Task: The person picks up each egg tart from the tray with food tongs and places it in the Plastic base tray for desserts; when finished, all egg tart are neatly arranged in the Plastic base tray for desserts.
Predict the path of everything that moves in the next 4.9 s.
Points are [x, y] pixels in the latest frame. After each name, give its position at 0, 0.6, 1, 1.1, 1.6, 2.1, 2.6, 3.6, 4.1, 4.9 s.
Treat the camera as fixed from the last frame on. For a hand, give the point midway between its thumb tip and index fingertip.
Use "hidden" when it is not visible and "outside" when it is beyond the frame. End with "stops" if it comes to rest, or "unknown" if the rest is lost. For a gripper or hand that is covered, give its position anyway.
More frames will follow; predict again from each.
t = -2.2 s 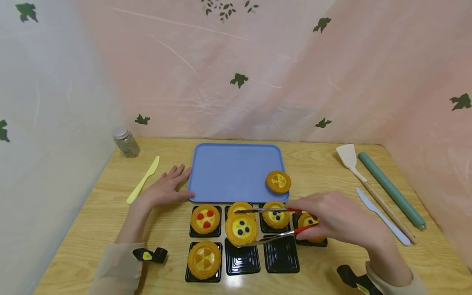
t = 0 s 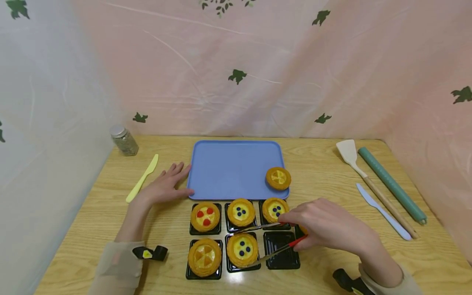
metal food tongs with red handles: [284, 236] [284, 237] [284, 237] [284, 237] [284, 236] [285, 234] [303, 182] [311, 183] stops
right hand: [286, 238] [287, 239] [286, 239] [287, 239] [286, 239] [288, 234] [310, 189] [318, 189] stops

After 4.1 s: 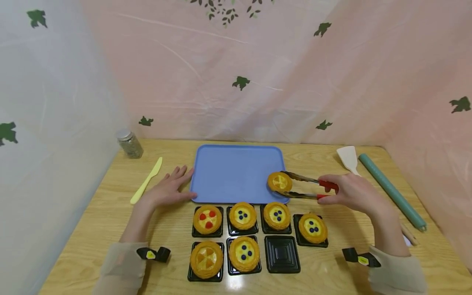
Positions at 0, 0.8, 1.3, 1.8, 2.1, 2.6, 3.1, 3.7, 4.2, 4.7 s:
metal food tongs with red handles: [311, 188] [312, 187] [311, 187] [310, 187] [310, 187] [310, 187] [318, 188] [325, 230] [323, 237] [320, 242]
egg tart with yellow fruit wedges: [280, 183] [280, 183] [279, 182] [279, 183] [278, 183] [279, 183] [282, 181] [282, 235] [281, 244] [281, 250]
right hand: [319, 194] [319, 193] [319, 193] [319, 193] [319, 193] [319, 193] [324, 194] [333, 232] [329, 239] [329, 244]

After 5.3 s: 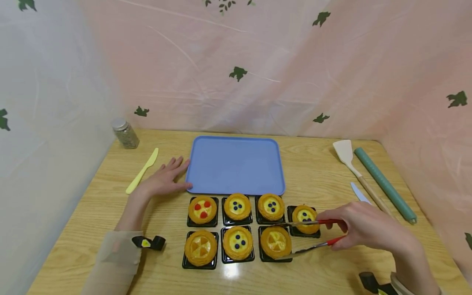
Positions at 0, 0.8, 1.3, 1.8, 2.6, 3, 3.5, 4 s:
metal food tongs with red handles: [313, 234] [313, 234] [313, 233] [316, 233] [322, 199] [316, 166] [316, 171] hidden
right hand: [323, 237] [323, 237] [323, 237] [325, 236] [326, 202] [322, 174] [320, 179] unknown

